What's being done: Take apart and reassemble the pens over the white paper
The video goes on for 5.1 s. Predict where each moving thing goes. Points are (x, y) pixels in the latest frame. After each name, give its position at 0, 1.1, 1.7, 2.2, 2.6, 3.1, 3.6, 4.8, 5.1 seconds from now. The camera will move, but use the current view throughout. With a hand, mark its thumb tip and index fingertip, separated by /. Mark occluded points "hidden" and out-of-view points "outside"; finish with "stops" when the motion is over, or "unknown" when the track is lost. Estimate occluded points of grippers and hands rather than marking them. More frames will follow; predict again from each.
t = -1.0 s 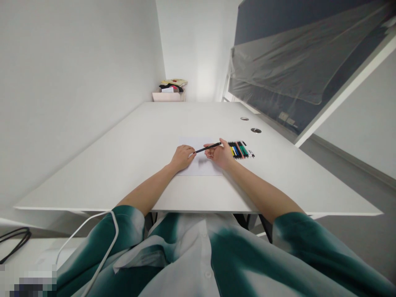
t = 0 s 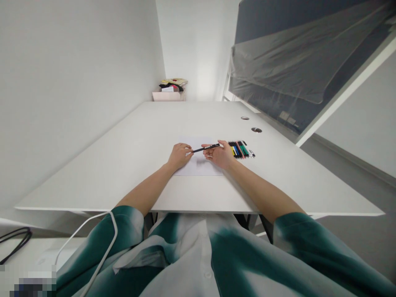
black pen: (206, 148) (197, 158) (218, 149) (228, 149) stops
left hand: (192, 154)/(194, 153) (186, 151)/(190, 151) (185, 152)/(185, 142) (185, 153)/(185, 144) (185, 153)/(185, 146) (185, 153)/(185, 147) (185, 153)/(185, 147) (187, 153)/(181, 147) (186, 153)/(181, 147)
right hand: (216, 140)/(203, 147) (198, 161)/(207, 165) (218, 151)/(220, 157) (230, 150)/(231, 154) (231, 151)/(231, 154) (231, 152)/(232, 155) (231, 153)/(232, 155) (208, 152)/(212, 146) (208, 152)/(211, 146)

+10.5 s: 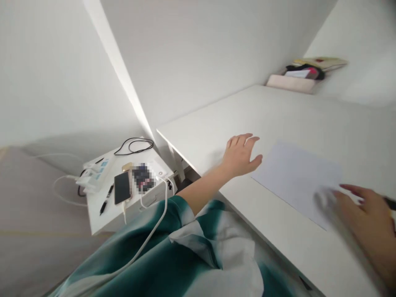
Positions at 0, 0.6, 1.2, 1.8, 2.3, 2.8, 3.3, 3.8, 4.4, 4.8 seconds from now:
bunch of colored pens: hidden outside outside outside (336, 157) (305, 153) (235, 125) (238, 129) stops
left hand: (259, 155)/(258, 138) (286, 146)/(285, 138) (284, 146)/(284, 138) (284, 148)/(285, 139) (315, 163)/(319, 150) (303, 166)/(308, 158) (233, 134)/(230, 125) (245, 134)/(241, 124) (246, 134)/(245, 125) (266, 146)/(266, 135)
right hand: (331, 190)/(330, 186) outside (378, 201)/outside (387, 213)/outside (320, 152)/(324, 149) (291, 147)/(293, 148) (395, 198)/(392, 191) (379, 196)/(374, 193) (371, 198)/(365, 193) (361, 194)/(371, 187)

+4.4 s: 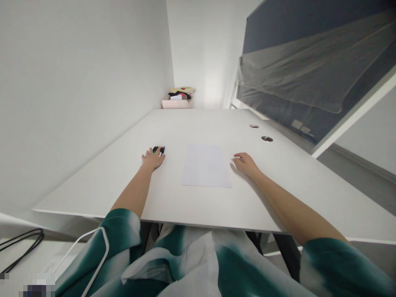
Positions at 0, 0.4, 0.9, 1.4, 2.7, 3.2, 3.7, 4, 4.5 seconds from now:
left hand: (164, 154)/(159, 147) (180, 156)/(177, 148) (185, 160)/(184, 154) stops
right hand: (234, 158)/(232, 157) (230, 159)/(231, 153) (228, 163)/(228, 158) stops

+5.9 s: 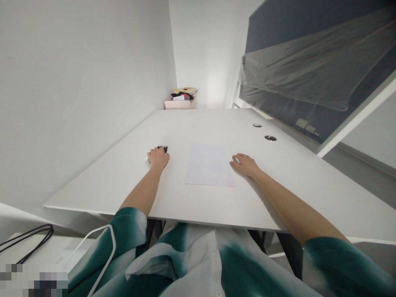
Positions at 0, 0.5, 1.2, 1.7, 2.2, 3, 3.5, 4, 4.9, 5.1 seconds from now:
black pen with white label: hidden hidden (168, 151) (182, 149) (192, 146) (208, 152) (207, 156) stops
left hand: (166, 153)/(164, 152) (167, 154)/(163, 153) (169, 154)/(166, 155) (184, 153)/(182, 155) (200, 149)/(197, 151) (197, 151)/(197, 151) (197, 158)/(195, 156) stops
right hand: (231, 162)/(232, 157) (231, 162)/(232, 158) (231, 162)/(232, 158) (231, 163)/(232, 158) (219, 156)/(216, 153) (218, 153)/(218, 153) (218, 157)/(218, 156) stops

